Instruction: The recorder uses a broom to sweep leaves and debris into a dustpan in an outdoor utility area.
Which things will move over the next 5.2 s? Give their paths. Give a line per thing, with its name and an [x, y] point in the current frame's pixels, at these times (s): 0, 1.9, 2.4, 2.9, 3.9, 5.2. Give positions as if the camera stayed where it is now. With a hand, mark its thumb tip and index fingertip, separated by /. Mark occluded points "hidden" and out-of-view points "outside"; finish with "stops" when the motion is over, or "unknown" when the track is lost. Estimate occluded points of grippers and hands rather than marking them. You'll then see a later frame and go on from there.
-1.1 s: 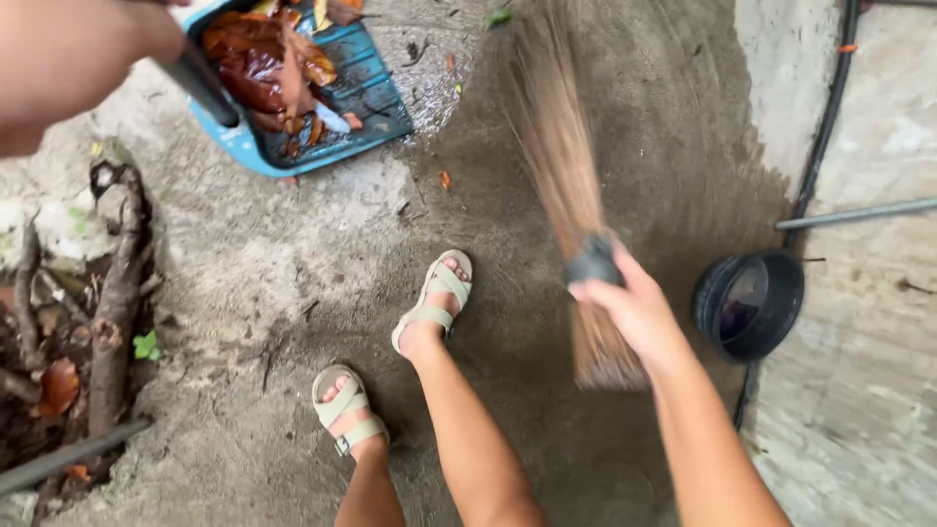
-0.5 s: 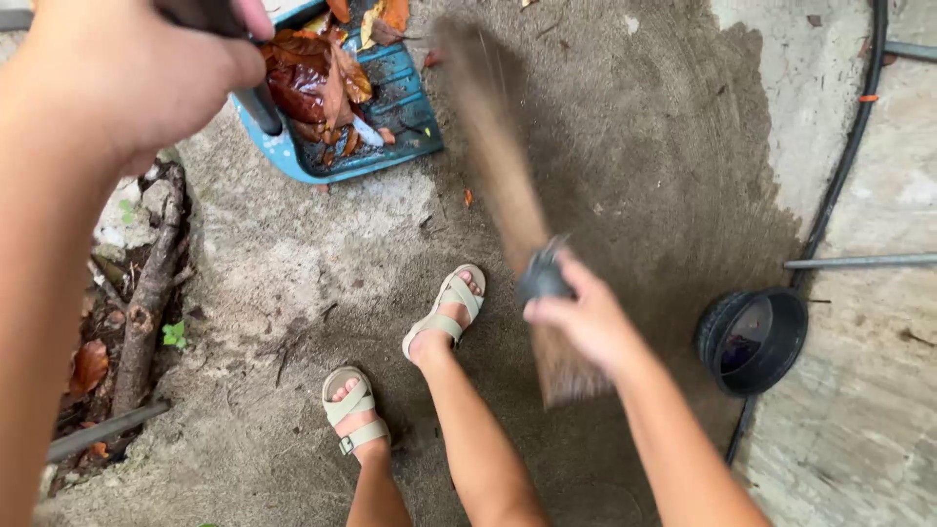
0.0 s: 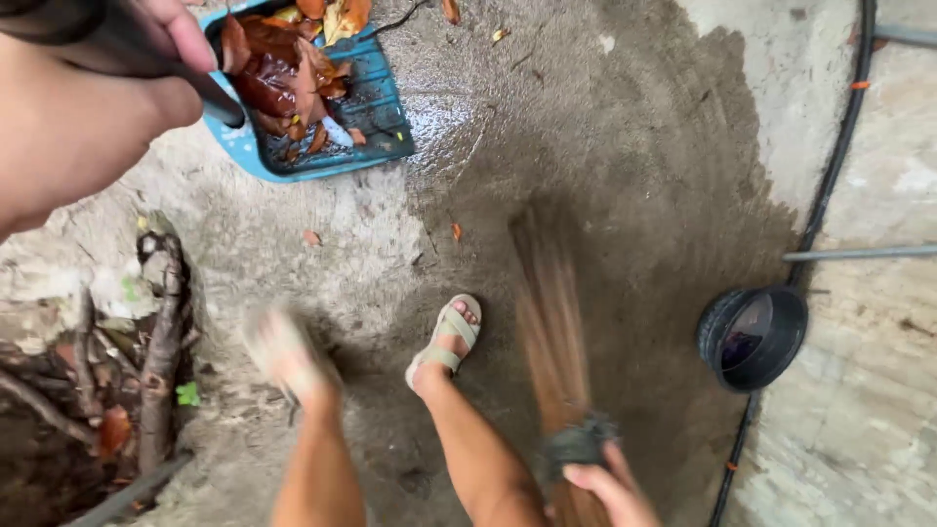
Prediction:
stick broom: [564, 388] [838, 30] [782, 18] outside outside [395, 41]
blue long-handled dustpan: [305, 91] hidden hidden hidden outside outside
pile of wet brown leaves: [286, 73] hidden hidden hidden outside outside
right hand: [577, 463]/[579, 423] [830, 86]/[828, 84] [782, 80]/[774, 81] [646, 48]/[655, 43] [384, 42]/[451, 34] [357, 121]/[409, 133]

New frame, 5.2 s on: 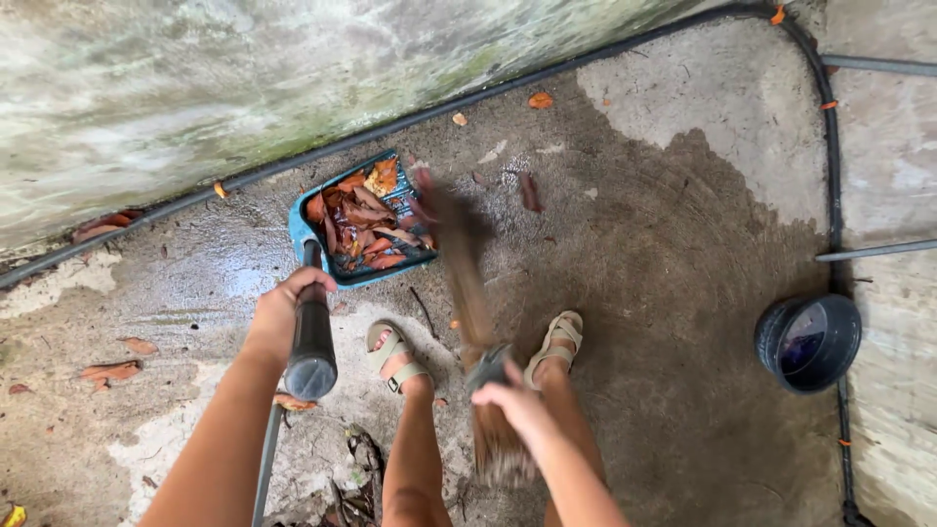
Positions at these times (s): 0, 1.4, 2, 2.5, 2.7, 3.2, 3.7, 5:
stick broom: [477, 325] [577, 267] [578, 233] [547, 264] [593, 193] [607, 220] [607, 252] [560, 240]
blue long-handled dustpan: [360, 222] [345, 221] [324, 230] [322, 221] [321, 228] [319, 230] [323, 229] [316, 231]
pile of wet brown leaves: [359, 222] [342, 220] [323, 227] [319, 218] [318, 225] [317, 227] [321, 226] [314, 228]
left hand: [311, 291]/[330, 287] [273, 321]/[277, 302] [275, 313]/[277, 295] [276, 285]/[288, 279] [267, 285]/[289, 281] [264, 287]/[287, 283] [275, 288]/[290, 282] [283, 304]/[242, 278]
right hand: [482, 397]/[499, 364] [588, 349]/[602, 303] [590, 321]/[606, 257] [568, 355]/[586, 289] [585, 271]/[609, 211] [612, 295]/[632, 232] [634, 333]/[635, 266] [570, 329]/[588, 263]

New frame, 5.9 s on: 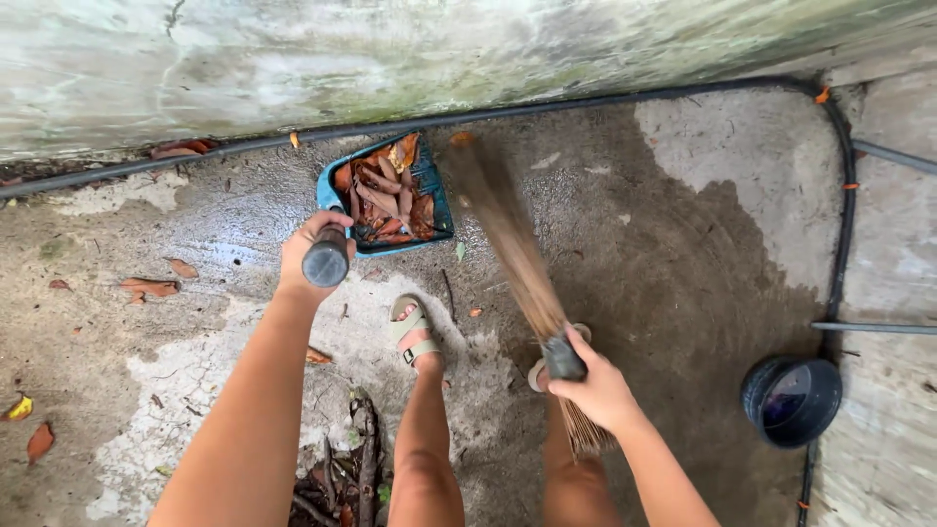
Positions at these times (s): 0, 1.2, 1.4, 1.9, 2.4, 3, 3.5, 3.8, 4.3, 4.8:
stick broom: [536, 293] [527, 359] [501, 357] [593, 325] [529, 251] [498, 244] [519, 256] [609, 257] [540, 276] [529, 280]
blue long-handled dustpan: [385, 196] [383, 188] [386, 194] [395, 199] [396, 200] [389, 204] [392, 216] [376, 230] [344, 239] [340, 246]
pile of wet brown leaves: [384, 193] [382, 186] [386, 194] [394, 199] [396, 199] [389, 202] [392, 214] [374, 228] [344, 239] [341, 245]
small round orange leaf: [461, 138] [464, 138] [464, 138] [464, 138] [464, 138] [464, 138] [464, 138] [464, 138] [391, 181] hidden
left hand: [355, 245]/[348, 224] [352, 253]/[353, 231] [347, 247]/[348, 234] [354, 255]/[349, 235] [355, 253]/[348, 231] [351, 236]/[336, 217] [349, 223]/[329, 222] [334, 254]/[317, 259] [324, 267]/[302, 275] [328, 286]/[307, 280]
right hand: [550, 385]/[567, 319] [555, 403]/[515, 400] [521, 373]/[492, 379] [581, 340]/[569, 345] [518, 308]/[535, 272] [519, 299]/[516, 267] [546, 310]/[551, 259] [627, 313]/[627, 264] [597, 349]/[582, 270] [575, 339]/[568, 282]

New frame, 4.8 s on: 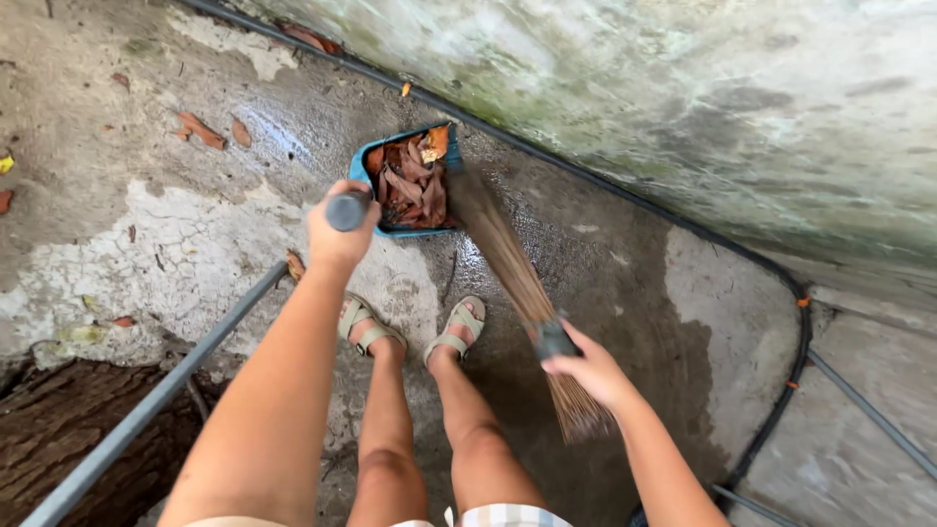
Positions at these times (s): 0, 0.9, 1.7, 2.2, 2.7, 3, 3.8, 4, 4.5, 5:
stick broom: [533, 300] [476, 291] [421, 345] [338, 287] [330, 167] [339, 122] [362, 246] [393, 205] [344, 131] [439, 381]
blue long-handled dustpan: [407, 181] [357, 191] [264, 169] [120, 213] [140, 234] [150, 215] outside outside outside [21, 237]
pile of wet brown leaves: [408, 181] [360, 189] [262, 169] [117, 214] [136, 234] [147, 214] outside outside outside [17, 241]
long orange-tan leaf: [294, 265] [294, 265] [294, 265] [294, 265] [294, 265] [294, 265] [294, 268] [225, 125] [178, 82] [128, 31]
left hand: [378, 208]/[363, 193] [336, 221]/[320, 205] [118, 279]/[106, 282] outside [56, 350]/[49, 363] [107, 353]/[106, 364] outside outside/[10, 400] outside/[18, 379] outside
right hand: [549, 366]/[561, 320] [480, 335]/[483, 319] [445, 386]/[427, 395] [353, 320]/[357, 316] [387, 233]/[381, 173] [377, 165]/[383, 123] [399, 240]/[399, 243] [445, 208]/[420, 186] [406, 126]/[381, 102] [468, 369]/[460, 351]

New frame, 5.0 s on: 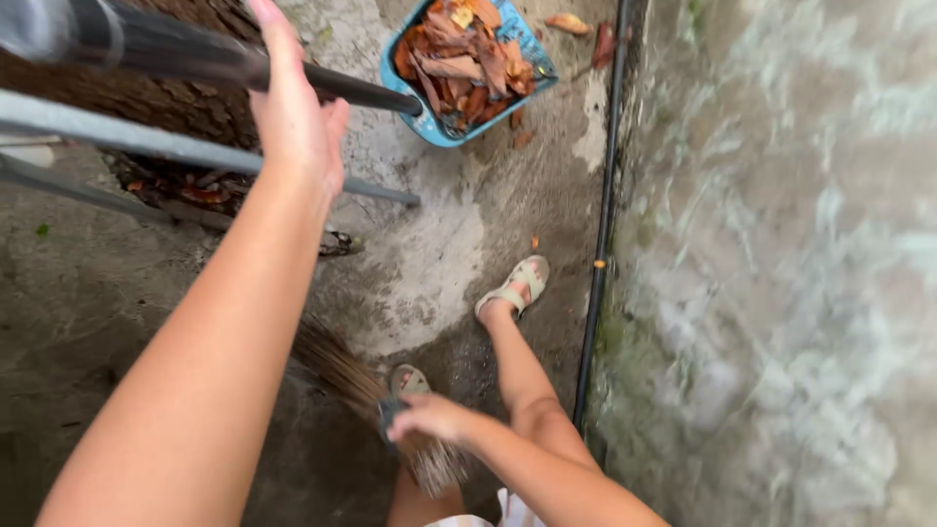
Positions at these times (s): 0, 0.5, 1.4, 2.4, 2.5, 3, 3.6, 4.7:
stick broom: [373, 398] [433, 392] [444, 359] [642, 277] [639, 264] [585, 142] [605, 96] [507, 104]
blue long-handled dustpan: [466, 66] [470, 113] [480, 92] [426, 32] [417, 21] outside outside outside
pile of wet brown leaves: [461, 63] [466, 109] [475, 90] [425, 31] [415, 20] outside outside outside
dark red leaf: [603, 44] [603, 44] [603, 44] [603, 44] [603, 44] [603, 44] [563, 23] outside
left hand: [267, 21]/[277, 40] [249, 49]/[264, 58] [281, 42]/[282, 59] outside/[271, 38] outside/[283, 25] outside outside outside
right hand: [403, 427]/[405, 403] [447, 440]/[449, 408] [471, 395]/[469, 381] [669, 306]/[663, 296] [654, 276]/[638, 289] [563, 165]/[594, 177] [566, 137]/[600, 129] [503, 115]/[507, 151]

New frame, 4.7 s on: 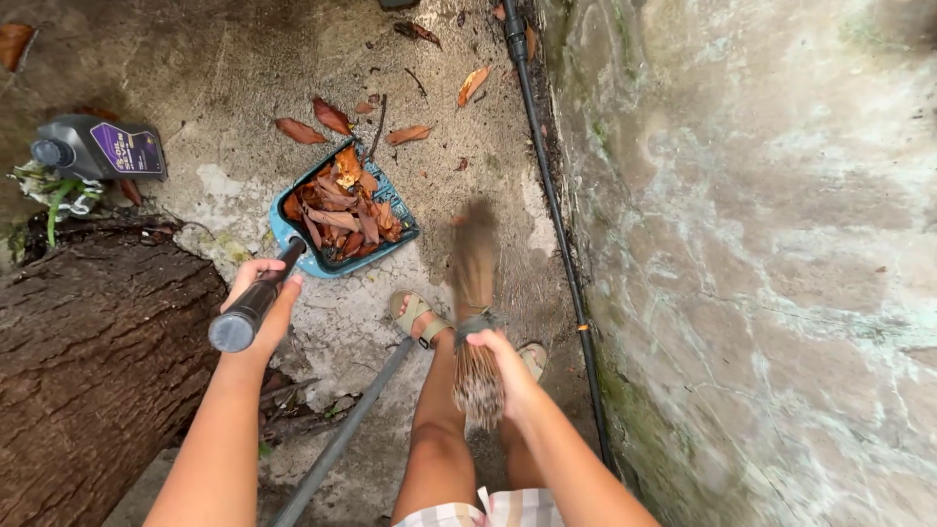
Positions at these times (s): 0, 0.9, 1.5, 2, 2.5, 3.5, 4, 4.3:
stick broom: [474, 310] [530, 362] [515, 327] [526, 364] [578, 319] [531, 370] [543, 373] [510, 360]
blue long-handled dustpan: [341, 211] [338, 209] [339, 211] [334, 209] [331, 213] [421, 222] stops
pile of wet brown leaves: [340, 211] [336, 209] [338, 211] [333, 209] [331, 213] [424, 218] stops
left hand: [301, 282]/[280, 271] [315, 276]/[295, 266] [315, 277]/[295, 266] [319, 275]/[299, 265] [303, 273]/[285, 265] [422, 294]/[415, 276] [417, 288]/[416, 270] [426, 300]/[418, 277]
right hand: [481, 344]/[487, 338] [520, 410]/[545, 372] [507, 382]/[537, 342] [539, 383]/[540, 365] [588, 371]/[606, 341] [539, 448]/[550, 380] [540, 439]/[553, 378] [516, 425]/[532, 366]

